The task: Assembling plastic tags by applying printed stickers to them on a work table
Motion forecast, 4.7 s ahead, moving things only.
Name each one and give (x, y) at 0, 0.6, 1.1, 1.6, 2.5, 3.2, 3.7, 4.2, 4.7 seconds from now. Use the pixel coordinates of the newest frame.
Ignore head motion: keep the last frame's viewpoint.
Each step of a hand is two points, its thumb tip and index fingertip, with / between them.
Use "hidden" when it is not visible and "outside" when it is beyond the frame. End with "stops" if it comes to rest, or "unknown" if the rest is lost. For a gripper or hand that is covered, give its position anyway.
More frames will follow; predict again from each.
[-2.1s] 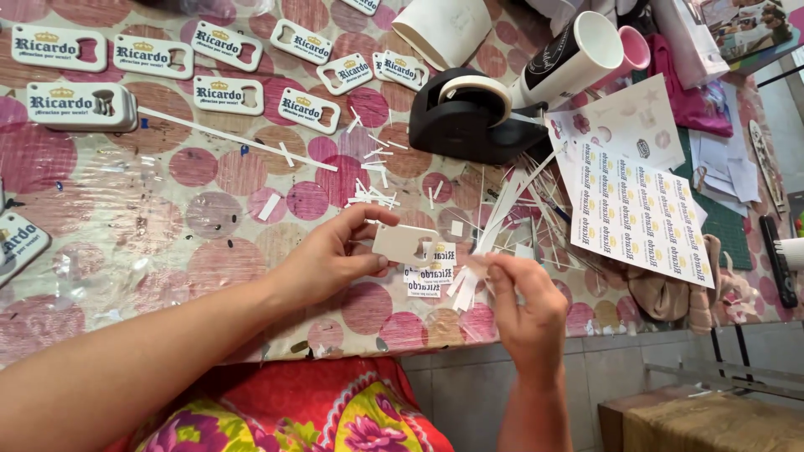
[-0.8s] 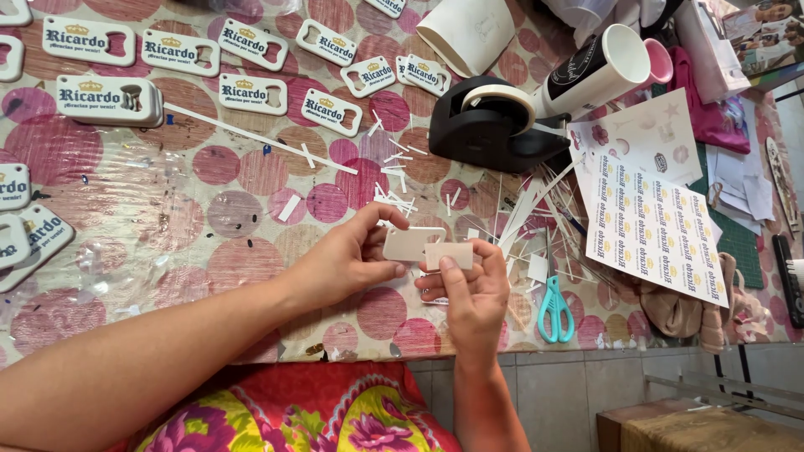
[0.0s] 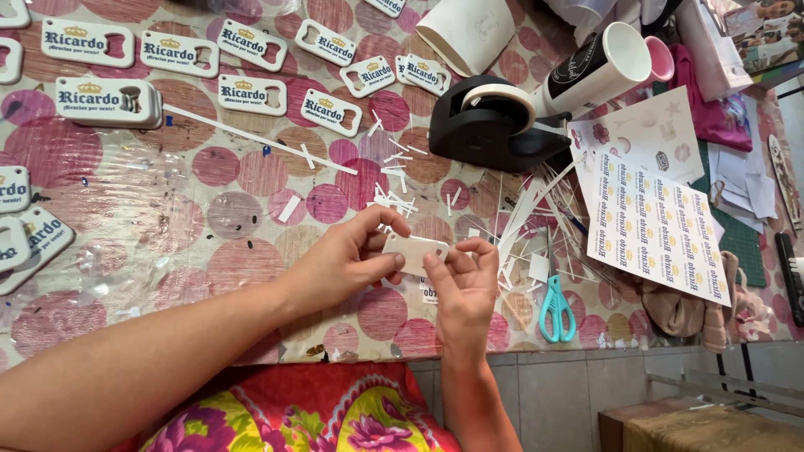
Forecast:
left hand: (401, 260)/(407, 235) (404, 260)/(411, 234) (400, 253)/(408, 232) (400, 253)/(408, 230) (399, 253)/(408, 230) (385, 224)/(410, 223) (397, 254)/(412, 232) stops
right hand: (433, 257)/(462, 245) (426, 257)/(459, 242) (415, 260)/(455, 238) (430, 257)/(462, 238) stops

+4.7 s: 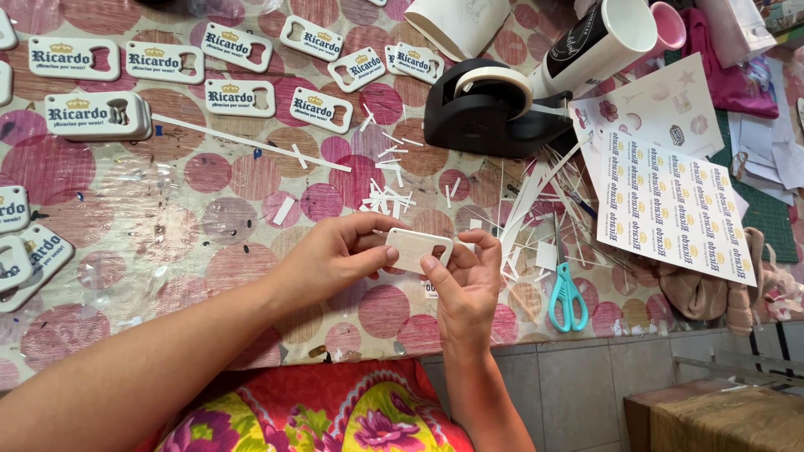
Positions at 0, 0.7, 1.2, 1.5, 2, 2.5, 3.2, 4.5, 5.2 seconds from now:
white plastic bottle opener tag: (418, 251) (418, 251) (418, 250) (418, 251) (418, 251) (417, 253) (418, 255) hidden (539, 135)
small piece of clear tape: hidden hidden hidden hidden hidden hidden hidden (568, 102) (569, 168)
left hand: (393, 254)/(407, 229) (376, 236)/(407, 227) (390, 254)/(410, 227) (389, 253)/(410, 229) (405, 259)/(416, 232) (396, 256)/(405, 239) (400, 257)/(408, 239) (505, 130)/(500, 130) (541, 131)/(539, 128)
right hand: (427, 257)/(465, 236) (428, 257)/(465, 234) (426, 258)/(465, 234) (426, 259)/(465, 235) (423, 257)/(463, 235) (455, 257)/(471, 235) (426, 259)/(465, 234) (593, 107)/(594, 112) (621, 149)/(621, 140)

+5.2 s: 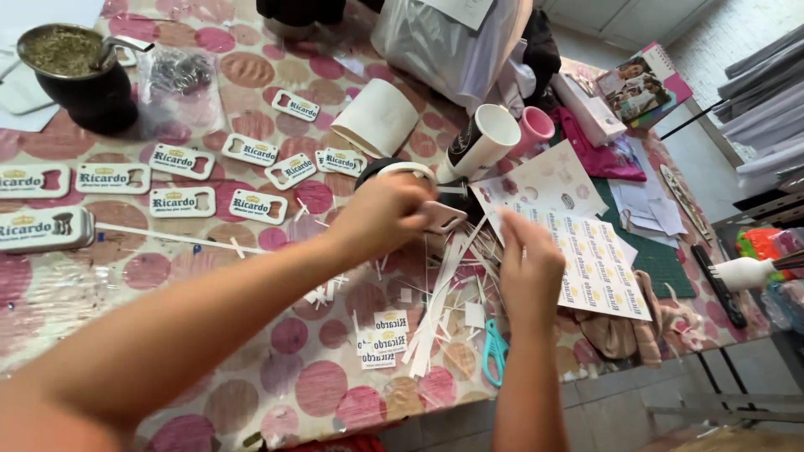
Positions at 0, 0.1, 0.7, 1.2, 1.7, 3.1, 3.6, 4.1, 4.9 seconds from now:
white plastic bottle opener tag: (440, 217) (413, 231) (389, 252) (391, 257) (388, 274) outside hidden hidden hidden
printed Ricardo paper sticker: hidden (405, 231) (382, 256) (383, 261) (379, 275) outside hidden hidden hidden
small piece of clear tape: (468, 241) (468, 251) (391, 257) (395, 257) (383, 260) hidden hidden hidden hidden
left hand: (439, 215)/(440, 211) (400, 238)/(403, 234) (381, 266)/(382, 264) (381, 272)/(387, 273) (381, 278)/(382, 280) outside outside outside (128, 373)/(154, 394)
right hand: (505, 222)/(505, 215) (470, 256)/(475, 246) (391, 264)/(391, 264) (392, 266)/(393, 272) (389, 297)/(388, 293) (381, 311)/(383, 295) (388, 304)/(393, 292) (395, 299)/(401, 292) (327, 350)/(327, 324)

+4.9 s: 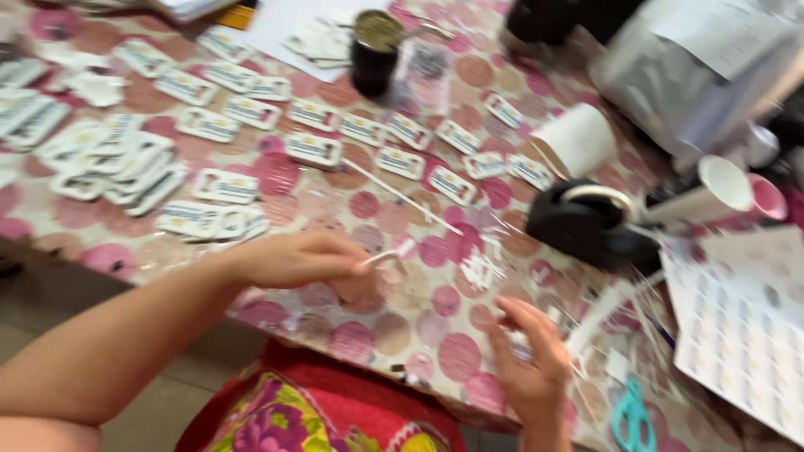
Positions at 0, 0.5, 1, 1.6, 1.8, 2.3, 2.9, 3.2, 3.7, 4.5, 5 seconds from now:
white plastic bottle opener tag: (384, 257) (512, 279) (500, 292) (509, 297) (508, 294) (507, 300) (509, 305) stops
printed Ricardo paper sticker: hidden (526, 346) (524, 349) (542, 320) (505, 301) (501, 296) (503, 300) stops
left hand: (364, 269)/(363, 294) (510, 290)/(509, 283) (492, 295)/(501, 279) (489, 301)/(515, 277) (490, 317)/(516, 283) (491, 304)/(512, 283) (496, 307)/(515, 287) (496, 308)/(515, 289) (504, 315)/(526, 284) (496, 308)/(517, 288) (496, 308)/(518, 289)
right hand: (490, 326)/(500, 303) (572, 328)/(581, 318) (528, 363)/(528, 346) (545, 331)/(587, 309) (523, 316)/(534, 312) (535, 313)/(579, 298) (510, 319)/(558, 301) (510, 321)/(558, 303) (512, 321)/(560, 304) (512, 322)/(560, 304) (531, 321)/(563, 302)

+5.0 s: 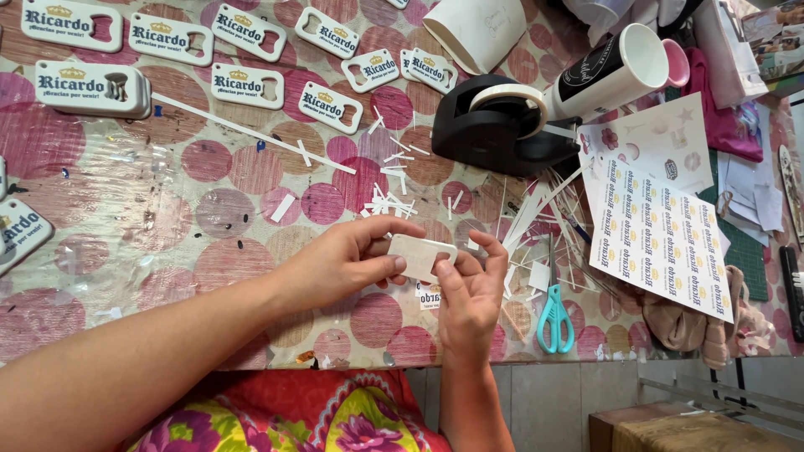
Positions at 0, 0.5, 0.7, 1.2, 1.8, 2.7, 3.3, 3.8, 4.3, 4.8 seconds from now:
white plastic bottle opener tag: (422, 257) (421, 260) (420, 260) (421, 258) (421, 256) (424, 257) (489, 161) (499, 164) (508, 167) (504, 188)
printed Ricardo paper sticker: (413, 257) (412, 260) (414, 260) (413, 258) (414, 256) (418, 257) hidden hidden hidden (494, 188)
small piece of clear tape: hidden hidden hidden hidden hidden hidden hidden (579, 127) (586, 134) (534, 226)
left hand: (402, 263)/(426, 233) (394, 238)/(418, 231) (407, 248)/(423, 243) (398, 259)/(410, 250) (400, 257)/(413, 250) (405, 258)/(416, 250) (493, 152)/(494, 147) (519, 147)/(514, 146) (517, 155)/(518, 144) (484, 202)/(482, 204)
right hand: (446, 263)/(478, 233) (432, 264)/(476, 232) (430, 264)/(475, 232) (429, 262)/(474, 231) (430, 259)/(473, 230) (430, 264)/(482, 234) (585, 112)/(581, 112) (610, 134)/(607, 138) (589, 142)/(593, 141) (538, 221)/(545, 215)

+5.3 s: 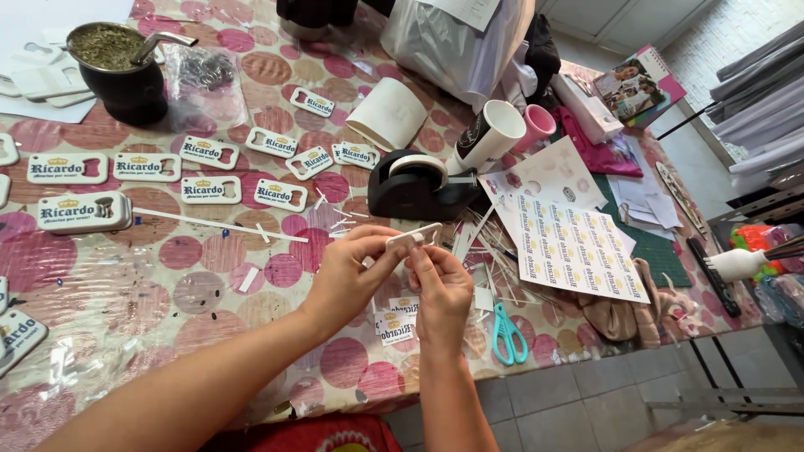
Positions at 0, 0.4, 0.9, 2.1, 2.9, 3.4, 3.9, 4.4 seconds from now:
white plastic bottle opener tag: (413, 235) (410, 240) (415, 246) hidden (203, 232) outside hidden hidden
printed Ricardo paper sticker: (406, 239) (403, 243) (407, 247) hidden hidden outside hidden hidden
left hand: (405, 248)/(409, 249) (402, 248)/(406, 251) (405, 250)/(401, 260) (323, 203)/(332, 196) (234, 228)/(201, 214) outside outside outside
right hand: (416, 249)/(416, 251) (412, 251)/(413, 264) (417, 273)/(418, 265) (410, 258)/(419, 239) (407, 261)/(409, 254) (428, 247)/(432, 240) (429, 246)/(435, 240) (419, 247)/(425, 242)

